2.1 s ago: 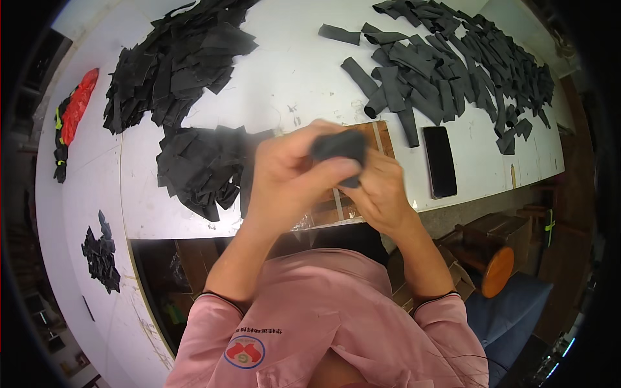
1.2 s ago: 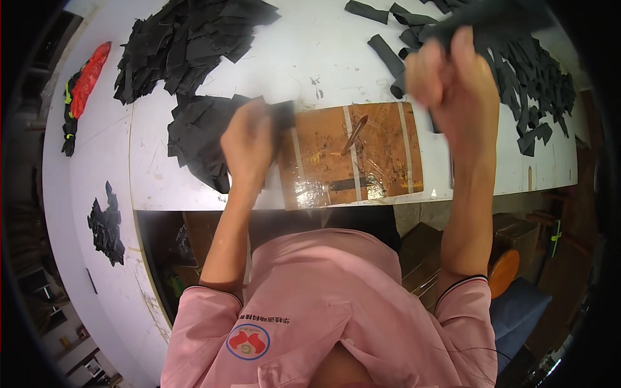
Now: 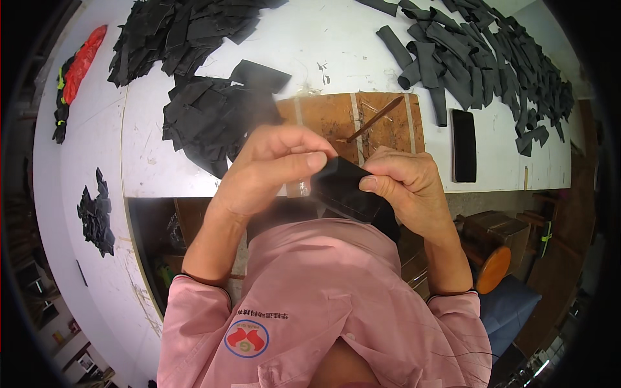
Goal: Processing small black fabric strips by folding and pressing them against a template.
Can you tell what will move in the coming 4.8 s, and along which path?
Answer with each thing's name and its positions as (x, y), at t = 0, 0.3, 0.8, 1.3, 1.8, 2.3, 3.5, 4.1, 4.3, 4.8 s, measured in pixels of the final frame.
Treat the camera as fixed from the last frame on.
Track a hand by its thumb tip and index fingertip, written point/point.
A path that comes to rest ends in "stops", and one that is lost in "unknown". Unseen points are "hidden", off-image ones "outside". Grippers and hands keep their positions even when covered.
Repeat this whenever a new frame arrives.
black fabric strip: (347, 190) (343, 192) (332, 189) (327, 177) (330, 145) (348, 149) (363, 111) (353, 121) (358, 125) (352, 112)
left hand: (312, 150)/(328, 148) (319, 183)/(324, 173) (306, 185)/(316, 169) (300, 176)/(305, 172) (315, 158)/(313, 144) (332, 162)/(332, 149) (336, 100)/(362, 85) (336, 106)/(364, 92) (360, 119)/(353, 83) (346, 119)/(348, 104)
right hand: (363, 183)/(364, 179) (357, 186)/(358, 180) (344, 186)/(350, 182) (337, 178)/(344, 167) (337, 162)/(339, 154) (351, 167)/(345, 167) (379, 98)/(373, 120) (363, 110)/(362, 130) (366, 110)/(360, 124) (356, 137)/(373, 132)

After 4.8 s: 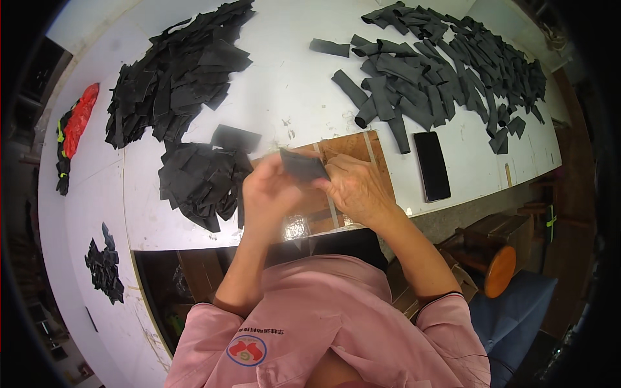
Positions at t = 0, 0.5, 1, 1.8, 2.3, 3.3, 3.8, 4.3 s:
black fabric strip: (305, 166) (326, 171) (305, 158) hidden hidden hidden hidden hidden
black fabric strip: (236, 139) (236, 139) (236, 139) (266, 195) (297, 208) (281, 182) (280, 204) (304, 227)
left hand: (295, 175)/(296, 162) (317, 168)/(321, 155) (260, 147)/(269, 143) (243, 196)/(236, 198) (268, 215)/(265, 213) (277, 210)/(273, 203) (275, 214)/(272, 197) (293, 232)/(298, 200)
right hand: (315, 185)/(330, 177) (316, 184)/(325, 178) (313, 186)/(333, 182) (260, 214)/(264, 191) (290, 206)/(299, 203) (296, 215)/(294, 207) (289, 211)/(286, 220) (312, 213)/(312, 216)

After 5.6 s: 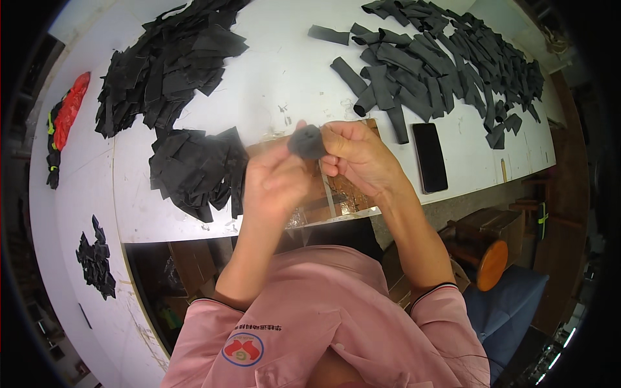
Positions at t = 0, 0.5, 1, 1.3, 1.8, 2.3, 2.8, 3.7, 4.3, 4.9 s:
black fabric strip: (308, 143) (318, 158) (286, 148) (325, 144) (307, 148) (323, 125) hidden hidden hidden hidden
black fabric strip: hidden hidden hidden hidden hidden hidden (227, 141) (284, 213) (299, 242) (288, 198)
left hand: (284, 134)/(301, 119) (306, 157)/(308, 138) (271, 159)/(277, 151) (340, 161)/(341, 148) (272, 136)/(287, 125) (244, 148)/(250, 143) (239, 143)/(228, 147) (252, 194)/(260, 177) (275, 235)/(283, 226) (283, 220)/(278, 222)
right hand: (320, 126)/(323, 149) (321, 149)/(319, 162) (312, 170)/(335, 162) (322, 170)/(330, 163) (318, 169)/(339, 164) (329, 147)/(343, 149) (320, 190)/(315, 198) (287, 226)/(311, 217) (300, 265)/(319, 232) (291, 225)/(296, 207)

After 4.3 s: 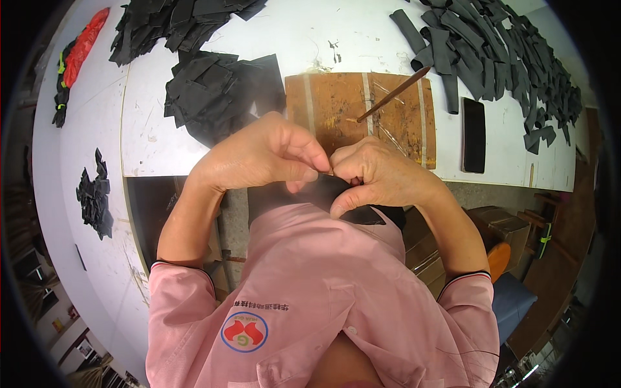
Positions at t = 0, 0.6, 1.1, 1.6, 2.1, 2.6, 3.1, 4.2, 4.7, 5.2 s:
black fabric strip: (340, 192) (336, 138) (318, 116) (326, 140) (352, 145) (419, 161) (362, 61) (408, 107) (379, 84) (370, 96)
left hand: (312, 180)/(324, 170) (324, 163)/(318, 164) (308, 151)/(306, 135) (319, 152)/(317, 121) (353, 168)/(358, 149) (386, 101)/(432, 76) (335, 59)/(371, 42) (418, 119)/(413, 106) (361, 35)/(374, 21) (354, 64)/(357, 62)
right hand: (336, 221)/(362, 184) (335, 170)/(347, 150) (335, 150)/(335, 145) (341, 140)/(342, 149) (365, 154)/(375, 149) (449, 97)/(442, 120) (391, 61)/(390, 87) (376, 119)/(375, 104) (377, 117)/(395, 109) (365, 121)/(385, 121)

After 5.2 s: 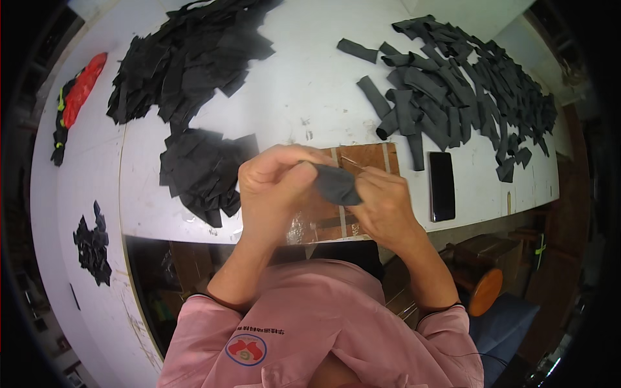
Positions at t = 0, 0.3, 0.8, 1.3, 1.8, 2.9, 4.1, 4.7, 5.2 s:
black fabric strip: (335, 184) (472, 122) hidden hidden hidden hidden hidden hidden hidden
black fabric strip: (255, 182) (255, 182) (253, 187) (298, 229) (310, 232) (321, 241) (285, 195) (304, 204) (338, 229)
left hand: (316, 168)/(320, 162) (291, 196)/(288, 190) (256, 198)/(254, 195) (291, 227)/(284, 217) (286, 216)/(297, 214) (306, 237)/(306, 238) (288, 221)/(285, 215) (290, 219)/(289, 196) (328, 222)/(330, 201)
right hand: (334, 202)/(352, 198) (431, 142)/(408, 159) (313, 227)/(312, 227) (304, 216)/(306, 213) (322, 228)/(324, 222) (324, 235)/(325, 224) (308, 222)/(304, 215) (316, 215)/(316, 222) (360, 219)/(363, 223)

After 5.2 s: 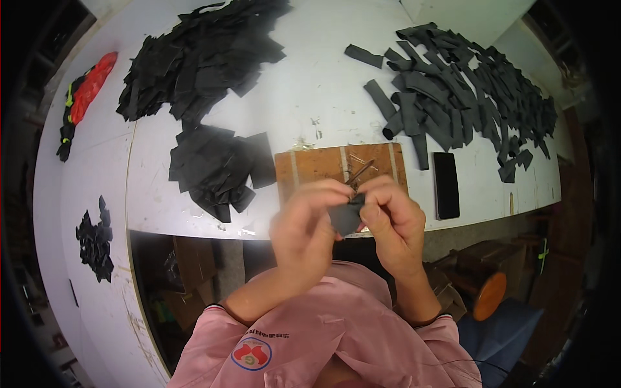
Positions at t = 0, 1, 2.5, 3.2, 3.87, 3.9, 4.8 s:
black fabric strip: (346, 215) (362, 169) (372, 175) hidden hidden hidden hidden
black fabric strip: (260, 160) (260, 160) (260, 160) (261, 159) (303, 190) (307, 195) (315, 208)
left hand: (337, 210)/(339, 189) (352, 172)/(355, 157) (359, 163)/(364, 158) (268, 175)/(263, 170) (279, 210)/(287, 195) (281, 211)/(284, 192) (284, 217)/(287, 208)
right hand: (368, 206)/(370, 211) (365, 173)/(373, 167) (346, 189)/(361, 183) (378, 180)/(366, 189) (289, 203)/(290, 192) (295, 199)/(294, 190) (320, 198)/(308, 203)

